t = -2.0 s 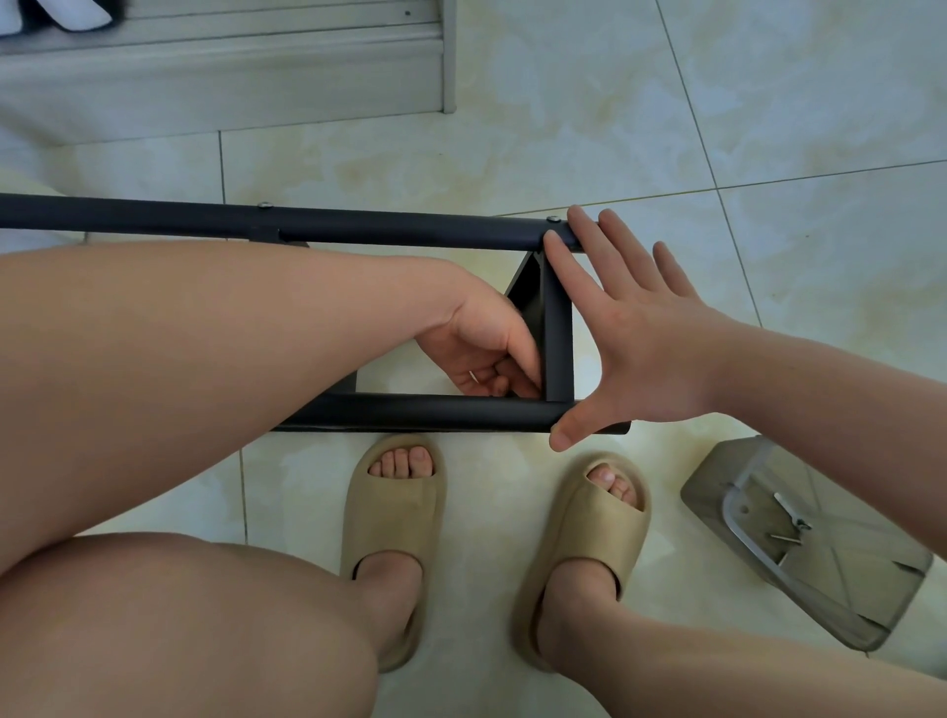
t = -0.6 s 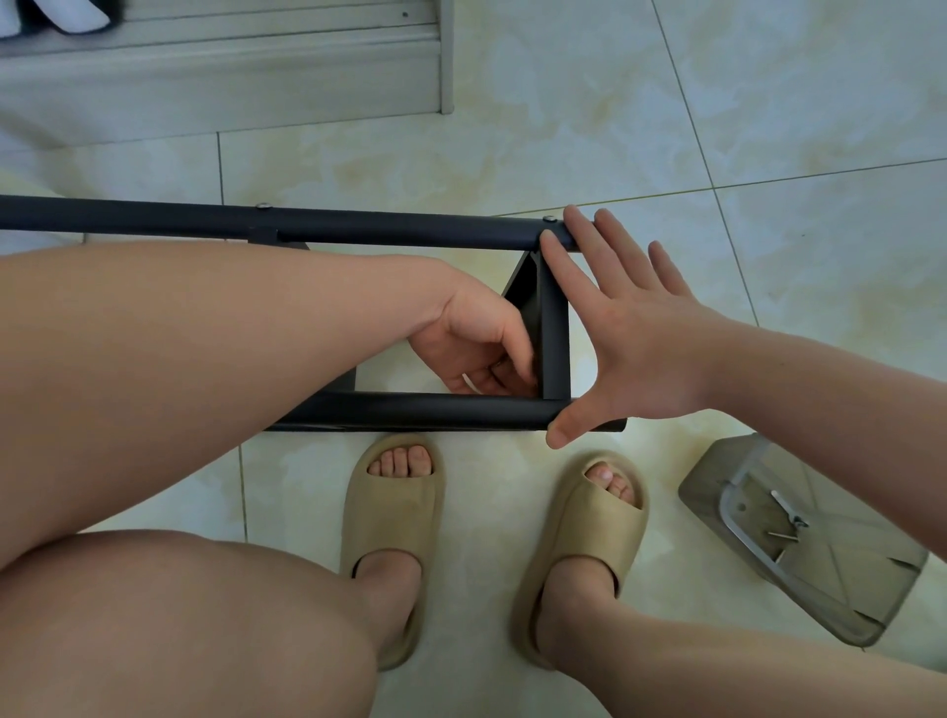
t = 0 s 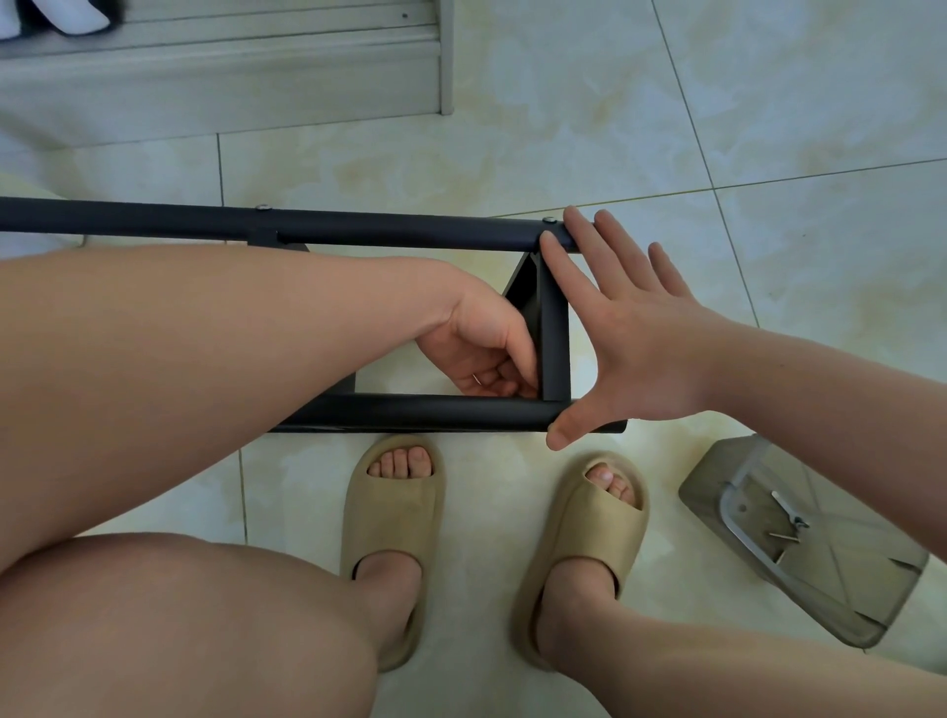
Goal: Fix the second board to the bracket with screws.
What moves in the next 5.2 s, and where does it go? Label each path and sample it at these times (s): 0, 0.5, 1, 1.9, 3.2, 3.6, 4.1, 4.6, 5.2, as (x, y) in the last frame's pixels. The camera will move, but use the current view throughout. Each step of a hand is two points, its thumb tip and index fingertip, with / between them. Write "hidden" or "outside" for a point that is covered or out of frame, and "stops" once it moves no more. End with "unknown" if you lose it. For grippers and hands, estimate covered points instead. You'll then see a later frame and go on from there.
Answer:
black metal shelf rack: (340, 386) (341, 386) (340, 386) (340, 385) (339, 383) (304, 370) (254, 268) (311, 347) (345, 352)
left hand: (528, 393)/(540, 398) (531, 392)/(541, 398) (535, 386)/(544, 396) (527, 391)/(542, 395) (526, 391)/(538, 396) (471, 413)/(440, 427) (453, 360)/(453, 306) (496, 294)/(493, 275) (432, 185)/(447, 176)
right hand: (539, 454)/(544, 229) (538, 453)/(544, 229) (540, 452)/(544, 230) (538, 453)/(543, 230) (538, 452)/(544, 229) (535, 442)/(550, 236) (575, 451)/(601, 289) (553, 384)/(598, 251) (485, 210)/(509, 157)

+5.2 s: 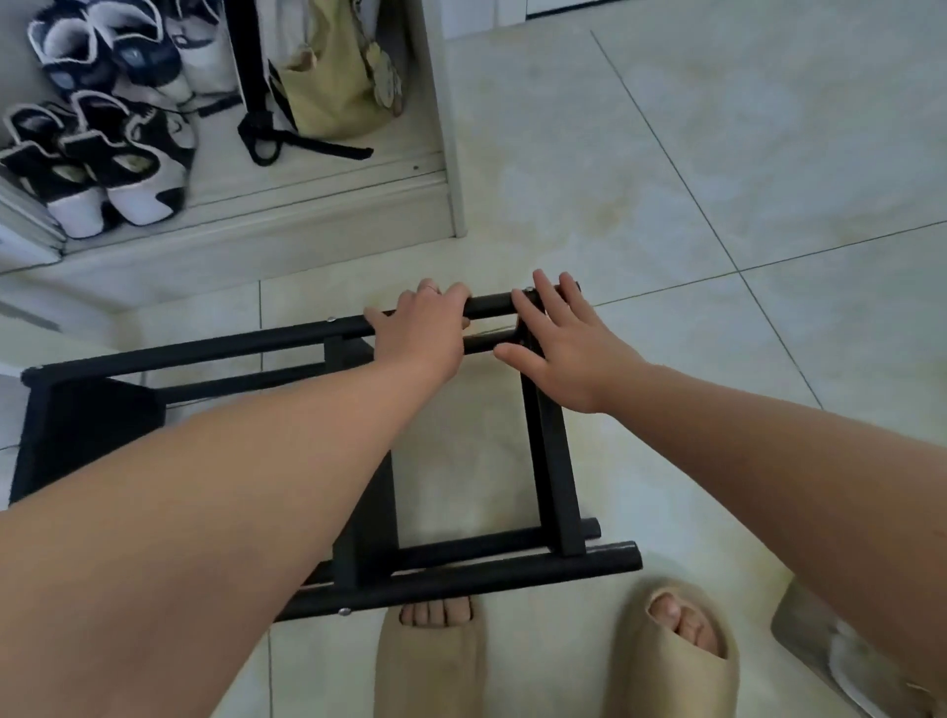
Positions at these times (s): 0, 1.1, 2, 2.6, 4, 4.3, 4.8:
black metal shelf rack: (370, 489) (376, 429) (376, 429) (376, 429) (356, 441) (357, 445) (360, 447)
long silver screw: (929, 693) (929, 693) (898, 631) (871, 576) (590, 550) stops
left hand: (445, 319)/(459, 308) (888, 608)/(894, 509) (855, 690)/(832, 675) (717, 587)/(735, 544) (553, 494)/(538, 525) (559, 493)/(546, 526) (559, 493)/(551, 532)
right hand: (497, 344)/(517, 286) outside (946, 690)/(924, 686) (895, 591)/(870, 573) (607, 574)/(611, 574) (606, 578)/(610, 577) (604, 584)/(608, 585)

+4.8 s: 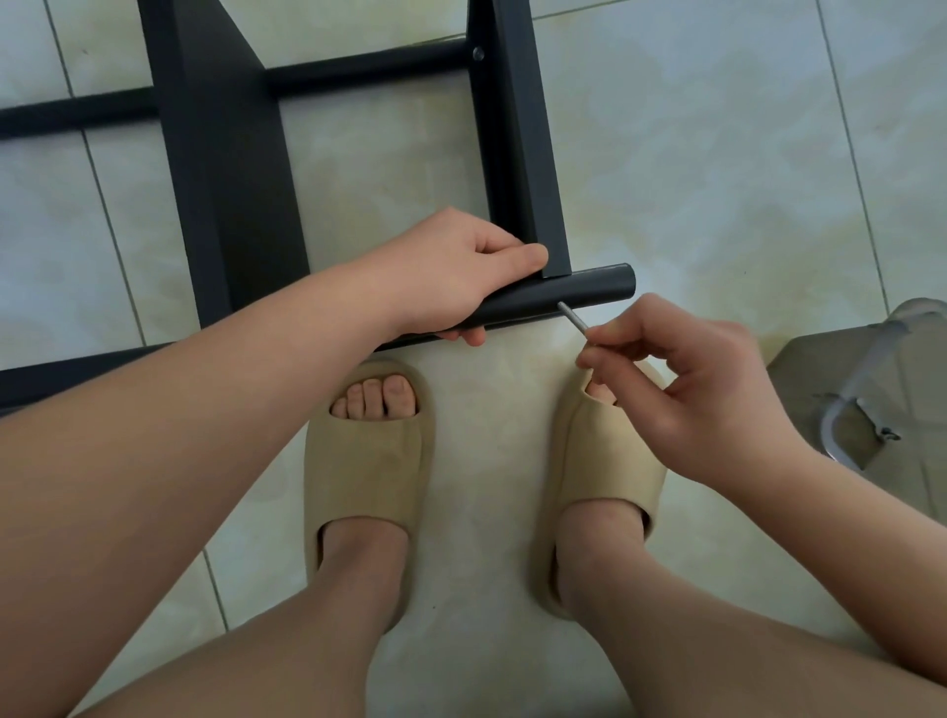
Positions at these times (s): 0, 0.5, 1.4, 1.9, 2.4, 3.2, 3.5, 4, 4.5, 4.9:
black metal shelf rack: (229, 178) (229, 176) (230, 164) (559, 113) stops
long silver screw: (576, 320) (563, 312) stops
small metal nut: hidden hidden hidden hidden hidden hidden hidden outside (622, 106) hidden
left hand: (542, 240)/(526, 297) (544, 241)/(526, 298) (542, 243)/(519, 259) (864, 325)/(886, 220) (889, 493)/(889, 430) (848, 460)/(809, 440) (842, 462)/(818, 437) (887, 228)/(843, 258) (591, 37)/(663, 139) (499, 151)/(507, 205)
right hand: (597, 353)/(600, 355) (564, 333)/(575, 334) (570, 328)/(588, 298) (912, 442)/outside (946, 475)/(932, 426) (918, 442)/(891, 425) (922, 439)/(900, 428) outside (665, 137)/(622, 101) (553, 240)/(559, 224)

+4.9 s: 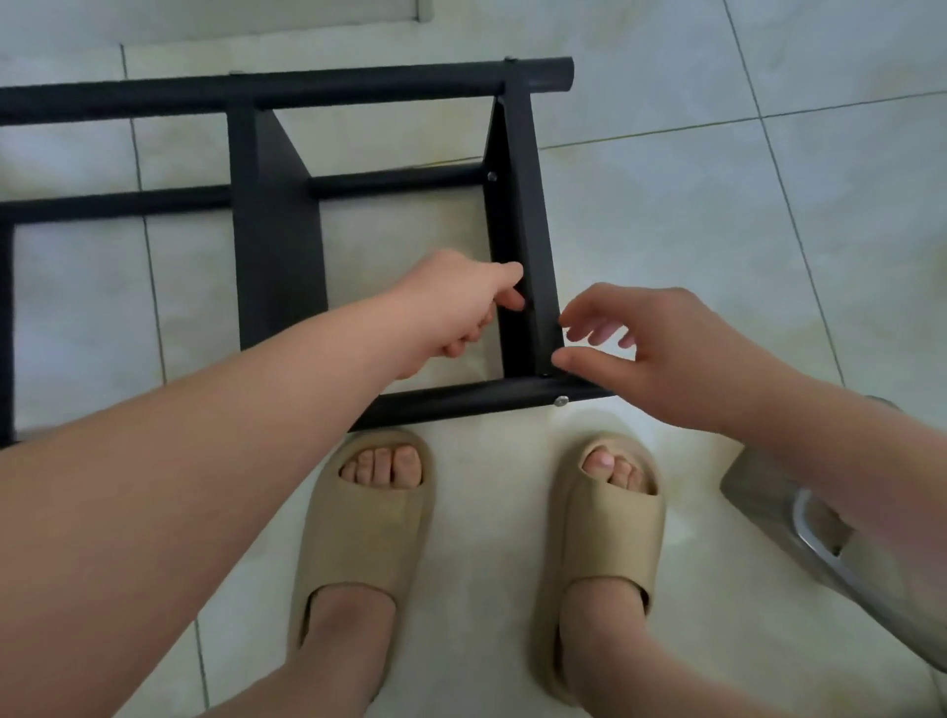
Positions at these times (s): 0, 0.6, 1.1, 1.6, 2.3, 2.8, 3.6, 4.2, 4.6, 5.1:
black metal shelf rack: (277, 229) (284, 245) (296, 241) (296, 230) stops
left hand: (511, 270)/(515, 312) (546, 297)/(520, 346) (551, 309)/(534, 352) (474, 364)/(522, 348) (533, 373)/(538, 374) (535, 385)/(543, 383) (533, 382)/(542, 383) (529, 382)/(542, 384) (529, 383)/(542, 385) (534, 382)/(549, 388)
right hand: (556, 351)/(560, 335) (551, 414)/(579, 389) (546, 430)/(551, 256) (544, 427)/(525, 249) stops

